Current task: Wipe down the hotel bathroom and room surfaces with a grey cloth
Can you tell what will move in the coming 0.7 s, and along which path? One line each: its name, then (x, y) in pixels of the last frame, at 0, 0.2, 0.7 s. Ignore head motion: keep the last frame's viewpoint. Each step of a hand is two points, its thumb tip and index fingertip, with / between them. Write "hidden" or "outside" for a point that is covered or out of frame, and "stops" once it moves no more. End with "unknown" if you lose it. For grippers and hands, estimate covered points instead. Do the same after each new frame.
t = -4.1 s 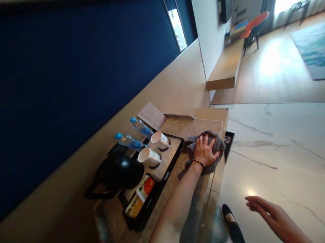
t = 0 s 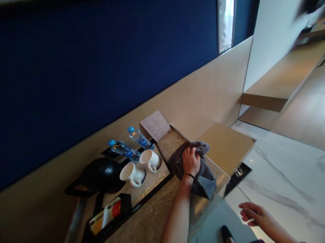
left hand: (197, 154)/(195, 148) (196, 154)/(195, 148) (191, 155)/(184, 153)
right hand: (243, 209)/(239, 209) (272, 205)/(266, 206) outside/(322, 183)

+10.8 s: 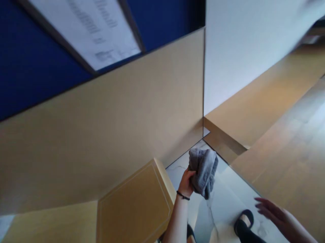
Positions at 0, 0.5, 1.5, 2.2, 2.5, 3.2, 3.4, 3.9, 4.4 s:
grey cloth: (203, 171) (280, 143) (301, 65) (251, 110) (239, 124) (261, 112) (237, 120) (232, 103) (284, 90)
left hand: (197, 168)/(201, 164) (263, 125)/(258, 132) (272, 71)/(273, 73) (246, 104)/(247, 101) (245, 130)/(247, 125) (265, 113)/(265, 110) (240, 123)/(238, 119) (230, 100)/(225, 98) (295, 90)/(293, 87)
right hand: (268, 204)/(261, 201) (318, 142)/(312, 148) outside/(324, 58) (269, 109)/(266, 110) (248, 130)/(246, 122) (265, 118)/(268, 111) (243, 124)/(240, 117) (236, 98)/(231, 96) (296, 93)/(292, 90)

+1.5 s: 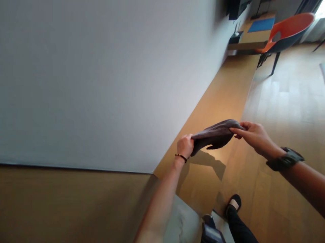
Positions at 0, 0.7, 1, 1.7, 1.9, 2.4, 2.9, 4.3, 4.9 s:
grey cloth: (216, 135) (196, 171) (192, 186) (210, 160) (188, 180) (178, 156) (223, 122) (210, 88) (236, 77)
left hand: (193, 138)/(196, 137) (189, 161)/(190, 154) (199, 198)/(200, 186) (213, 163)/(212, 156) (192, 184)/(190, 176) (177, 148)/(171, 148) (231, 122)/(228, 118) (215, 91)/(210, 89) (241, 78)/(240, 77)
right hand: (230, 128)/(234, 131) (211, 171)/(210, 166) (203, 194)/(198, 183) (215, 168)/(215, 159) (196, 186)/(190, 177) (181, 147)/(177, 144) (232, 124)/(229, 120) (219, 89)/(214, 87) (244, 79)/(239, 76)

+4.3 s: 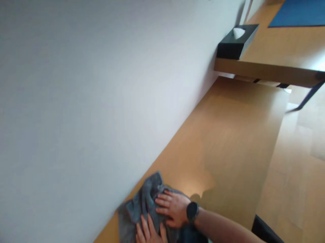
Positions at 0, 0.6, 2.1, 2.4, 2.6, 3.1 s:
grey cloth: (147, 209) (225, 159) (276, 72) outside outside hidden
left hand: (159, 218)/(149, 206) (235, 173)/(235, 163) (279, 67)/(274, 71) outside outside unknown
right hand: (166, 225)/(157, 210) (244, 173)/(233, 161) unknown

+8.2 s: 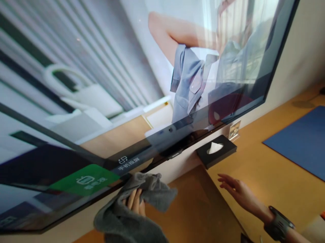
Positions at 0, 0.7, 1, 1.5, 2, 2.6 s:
grey cloth: hidden (247, 194) (249, 195) (228, 175) (192, 187) (215, 154)
right hand: (223, 182)/(218, 176) (260, 163)/(255, 163) (251, 151)/(244, 150) (241, 148)/(236, 147) (213, 150)/(213, 147) (218, 159)/(215, 156)

